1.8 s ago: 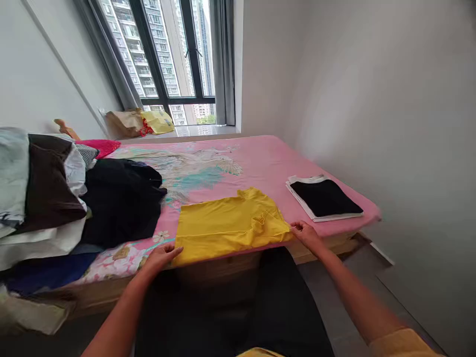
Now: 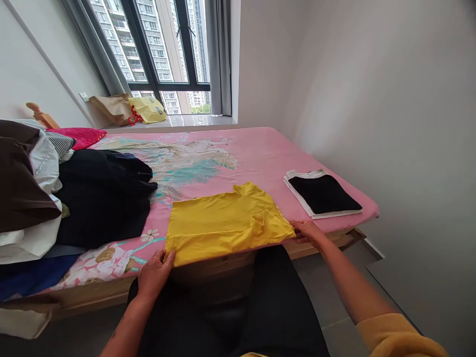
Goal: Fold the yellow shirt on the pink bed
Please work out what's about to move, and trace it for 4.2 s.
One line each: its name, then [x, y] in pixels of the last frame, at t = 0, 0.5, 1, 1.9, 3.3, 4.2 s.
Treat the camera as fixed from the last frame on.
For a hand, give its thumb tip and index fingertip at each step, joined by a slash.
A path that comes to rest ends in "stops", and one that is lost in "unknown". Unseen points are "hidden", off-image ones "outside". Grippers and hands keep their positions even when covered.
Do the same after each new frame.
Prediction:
yellow shirt: [225, 224] [223, 224] [223, 225] [223, 226] [216, 190] [209, 162]
left hand: [173, 253]/[171, 256] [170, 249]/[166, 248] [175, 243]/[178, 241] [213, 270]/[219, 253] [131, 178]/[132, 178] [135, 179]/[138, 173]
right hand: [287, 220]/[290, 226] [273, 227]/[267, 221] [258, 228]/[259, 227] [240, 257]/[229, 249] [286, 178]/[288, 177] [291, 155]/[284, 154]

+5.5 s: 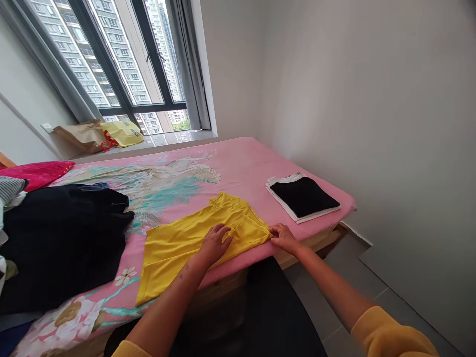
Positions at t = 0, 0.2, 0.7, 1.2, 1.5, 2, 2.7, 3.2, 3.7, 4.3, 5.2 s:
left hand: [231, 237]/[232, 230] [239, 230]/[236, 231] [237, 227]/[234, 229] [185, 263]/[187, 256] [146, 280]/[152, 265] [152, 270]/[150, 275] [144, 283]/[148, 281] [207, 249]/[213, 245] [227, 234]/[228, 234] [236, 247]/[241, 238] [236, 247]/[238, 240]
right hand: [273, 238]/[269, 235] [271, 236]/[267, 234] [270, 231]/[273, 237] [268, 232]/[270, 237] [268, 237]/[270, 239] [265, 236]/[270, 242] [265, 236]/[270, 239] [245, 223]/[243, 220] [249, 223]/[245, 221] [251, 227]/[246, 223] [248, 222]/[243, 220]

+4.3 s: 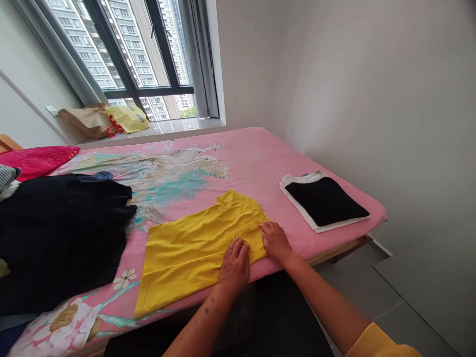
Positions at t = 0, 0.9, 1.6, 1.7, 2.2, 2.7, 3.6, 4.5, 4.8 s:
yellow shirt: [204, 247] [207, 247] [206, 248] [206, 248] [208, 249] [214, 247] [212, 248] stops
left hand: [246, 256]/[252, 246] [245, 256]/[248, 248] [244, 257]/[248, 247] [244, 257]/[248, 246] [244, 257]/[249, 246] [245, 269]/[245, 253] [156, 284]/[153, 285] [154, 294]/[156, 272] [151, 283]/[153, 268]
right hand: [263, 233]/[257, 229] [259, 226]/[254, 224] [266, 257]/[265, 240] [281, 249]/[279, 234] [283, 243]/[285, 246] [252, 255]/[246, 251] [256, 251]/[249, 240] [236, 257]/[231, 249] [235, 227]/[232, 220]

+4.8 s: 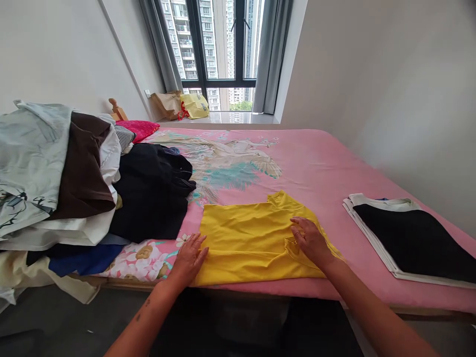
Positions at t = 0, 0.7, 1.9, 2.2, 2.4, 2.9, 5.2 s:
yellow shirt: [260, 241] [249, 244] [254, 238] stops
left hand: [206, 249]/[207, 237] [206, 206]/[206, 207] [238, 233]/[242, 218] [236, 230]/[239, 214] stops
right hand: [292, 228]/[288, 220] [287, 192]/[288, 197] [287, 219]/[282, 214] [300, 206]/[303, 208] [302, 204]/[303, 206] [302, 204]/[305, 209] [289, 253]/[289, 237]

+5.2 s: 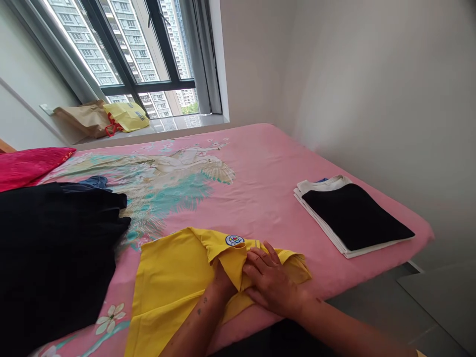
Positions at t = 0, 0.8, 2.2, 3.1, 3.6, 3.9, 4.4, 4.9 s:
yellow shirt: [208, 281] [215, 271] [210, 277] [210, 277] [212, 277] [212, 278] [211, 291] [214, 296]
right hand: [246, 293]/[242, 272] [262, 213]/[262, 212] [217, 243]/[211, 240] [228, 232]/[228, 218] [234, 215]/[229, 206] [232, 214]/[230, 211] [250, 235]/[242, 234] unknown

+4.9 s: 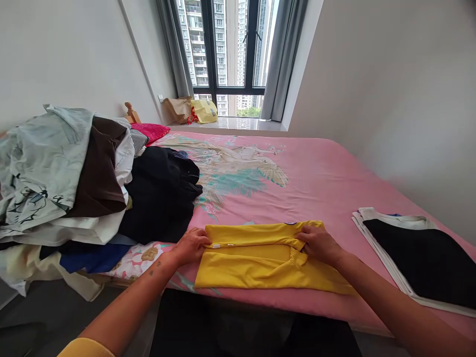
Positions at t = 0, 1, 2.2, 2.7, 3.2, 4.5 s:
left hand: [202, 244]/[211, 244] [213, 244]/[217, 242] [221, 241]/[225, 229] [205, 244]/[209, 237] [206, 249]/[211, 246] [222, 260]/[223, 241]

